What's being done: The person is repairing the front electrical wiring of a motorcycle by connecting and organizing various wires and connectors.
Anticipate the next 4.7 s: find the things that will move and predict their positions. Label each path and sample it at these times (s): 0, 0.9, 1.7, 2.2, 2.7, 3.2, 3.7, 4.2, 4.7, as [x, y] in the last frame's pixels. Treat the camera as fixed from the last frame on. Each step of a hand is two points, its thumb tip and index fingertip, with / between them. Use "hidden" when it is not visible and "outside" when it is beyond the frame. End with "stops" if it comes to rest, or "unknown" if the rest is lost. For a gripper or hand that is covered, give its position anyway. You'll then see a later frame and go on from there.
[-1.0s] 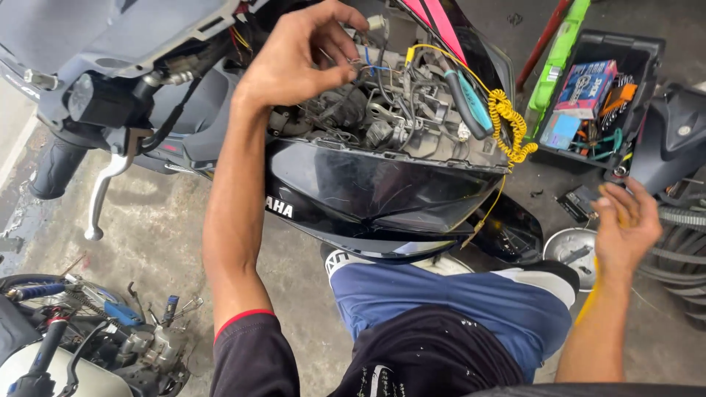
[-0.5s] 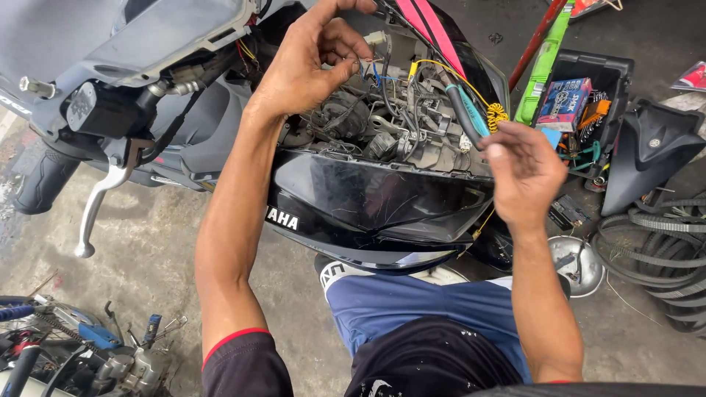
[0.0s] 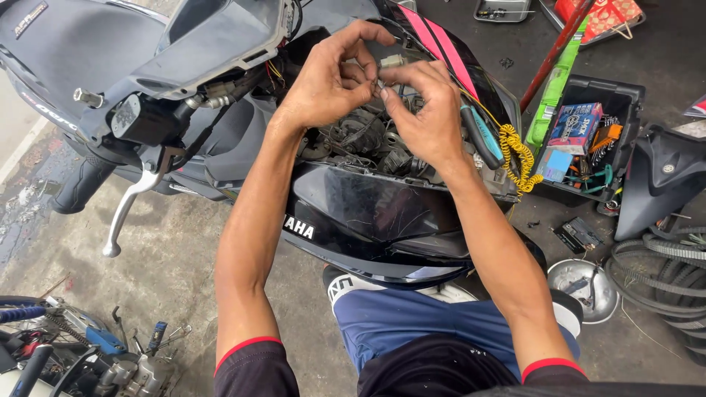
thin bare wire strand: [376, 85] [393, 93] [398, 91] [399, 90] [399, 90] [399, 95] [395, 100] [391, 99] [399, 94]
blue wires with white connector: [381, 83] [393, 94] [397, 92] [398, 88] [396, 88] stops
left hand: [371, 87]/[390, 49] [383, 102]/[396, 90] [387, 103]/[395, 87] [391, 97]/[408, 78] [382, 94]/[400, 84] [385, 95]/[366, 90] [369, 86]/[378, 78] [357, 71]/[376, 63] [375, 46]/[373, 51]
right hand: [387, 91]/[386, 71] [403, 99]/[408, 74] [406, 92]/[404, 88] [407, 95]/[413, 81] [410, 95]/[419, 80] [417, 91]/[425, 76] [412, 100]/[421, 84] [416, 98]/[425, 81] [427, 90]/[438, 69]

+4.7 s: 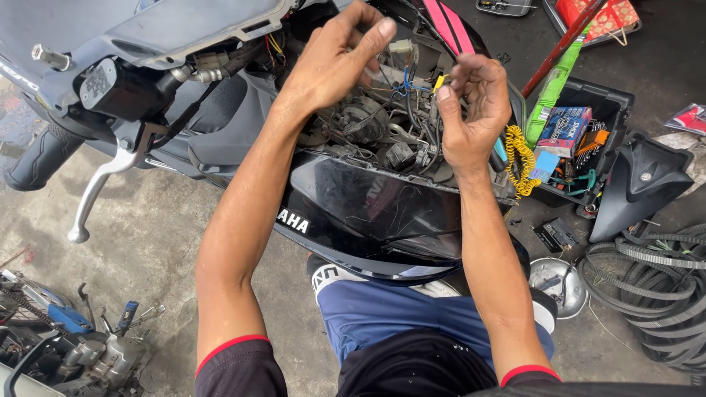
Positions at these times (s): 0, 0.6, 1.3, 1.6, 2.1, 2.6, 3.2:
left hand: [395, 32]/[388, 37] [385, 92]/[416, 41] [387, 86]/[423, 46] [386, 76]/[418, 42] [383, 70]/[408, 33] [414, 55]/[405, 27] [391, 9]/[398, 0]
right hand: [443, 86]/[458, 64] [419, 110]/[423, 101] [421, 110]/[421, 109] [430, 104]/[431, 105] [437, 104]/[434, 104] [439, 98]/[438, 95] [477, 90]/[485, 76]

